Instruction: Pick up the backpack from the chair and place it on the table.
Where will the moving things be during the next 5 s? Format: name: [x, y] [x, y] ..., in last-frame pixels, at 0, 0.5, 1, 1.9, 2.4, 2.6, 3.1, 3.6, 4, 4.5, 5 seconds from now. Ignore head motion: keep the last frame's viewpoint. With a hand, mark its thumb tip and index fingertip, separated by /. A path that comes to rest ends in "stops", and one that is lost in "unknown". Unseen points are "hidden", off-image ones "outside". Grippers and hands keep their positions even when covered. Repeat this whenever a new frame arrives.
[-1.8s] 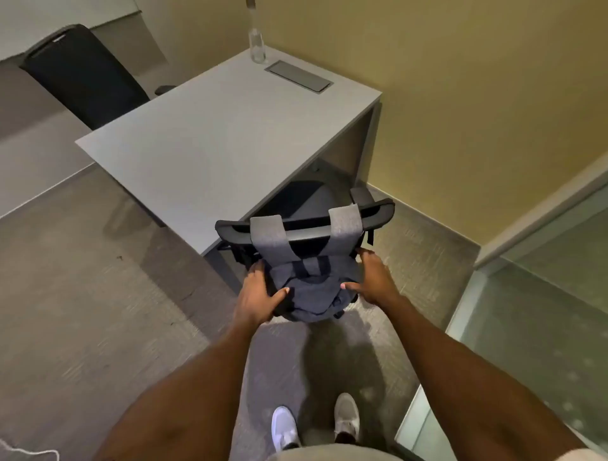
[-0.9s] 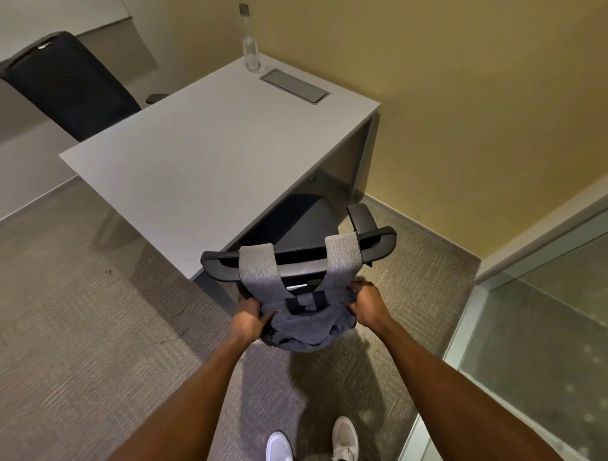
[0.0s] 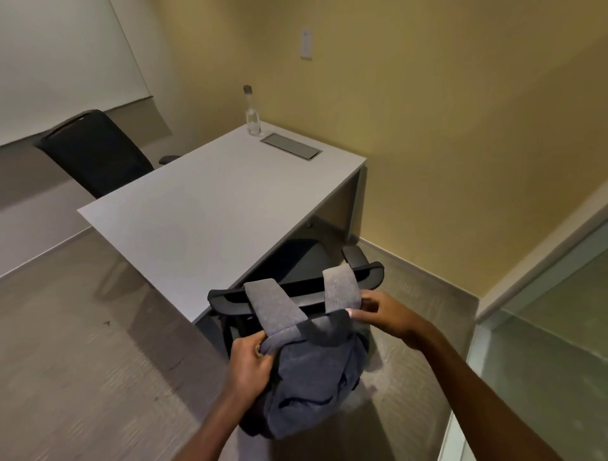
gray backpack: [310, 371] [323, 359] [338, 381] [256, 418] [249, 444] [259, 452] [342, 442] [495, 333] [538, 213] [473, 145] [401, 120]
left hand: [272, 345]/[274, 350] [295, 327]/[289, 338] [307, 352]/[302, 365] [235, 378]/[229, 393] [228, 401]/[216, 424] [239, 404]/[232, 426] [326, 369]/[313, 395] [502, 226]/[495, 229] [534, 132]/[529, 132] [458, 90]/[454, 88] [380, 82]/[379, 81]
right hand: [341, 311]/[339, 304] [367, 258]/[378, 251] [395, 307]/[401, 306] [238, 305]/[244, 293] [238, 348]/[238, 345] [289, 352]/[289, 353] [415, 423]/[424, 381] outside outside [522, 108]/[520, 105] [427, 100]/[426, 94]

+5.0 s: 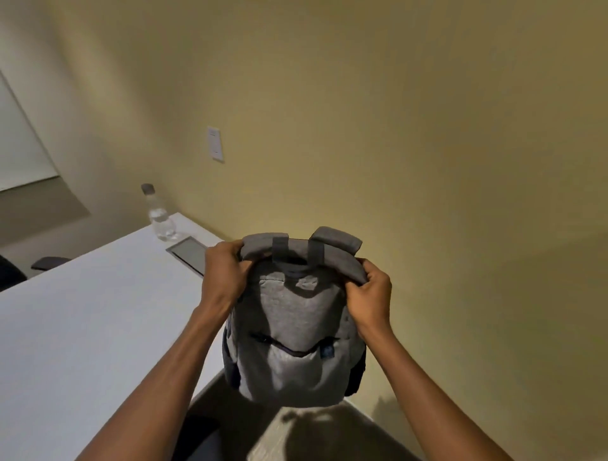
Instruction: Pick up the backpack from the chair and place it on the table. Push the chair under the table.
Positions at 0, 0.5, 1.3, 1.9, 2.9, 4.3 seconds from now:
gray backpack: [295, 325] [242, 268] [250, 250] [255, 252] [257, 243] [247, 248]
left hand: [258, 251]/[260, 246] [223, 199]/[222, 196] [241, 183]/[234, 182] [243, 200]/[227, 199] [236, 224]/[216, 219] outside
right hand: [347, 282]/[342, 276] [281, 226]/[282, 226] [275, 203]/[277, 203] [276, 213]/[292, 213] [273, 226]/[295, 221] outside

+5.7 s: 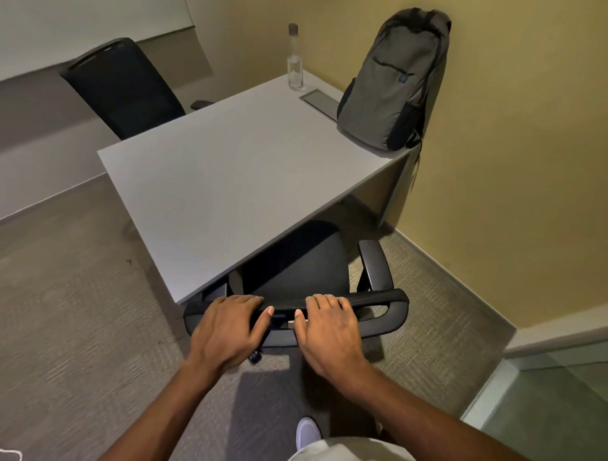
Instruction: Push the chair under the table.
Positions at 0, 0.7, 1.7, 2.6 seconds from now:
black office chair: [299, 304] [323, 275] [359, 223] [376, 197]
left hand: [270, 307]/[263, 304] [307, 270]/[293, 294] [361, 201]/[352, 228] [363, 173]/[357, 197]
right hand: [298, 309]/[309, 310] [334, 270]/[339, 274] [384, 194]/[377, 197] [383, 166]/[378, 172]

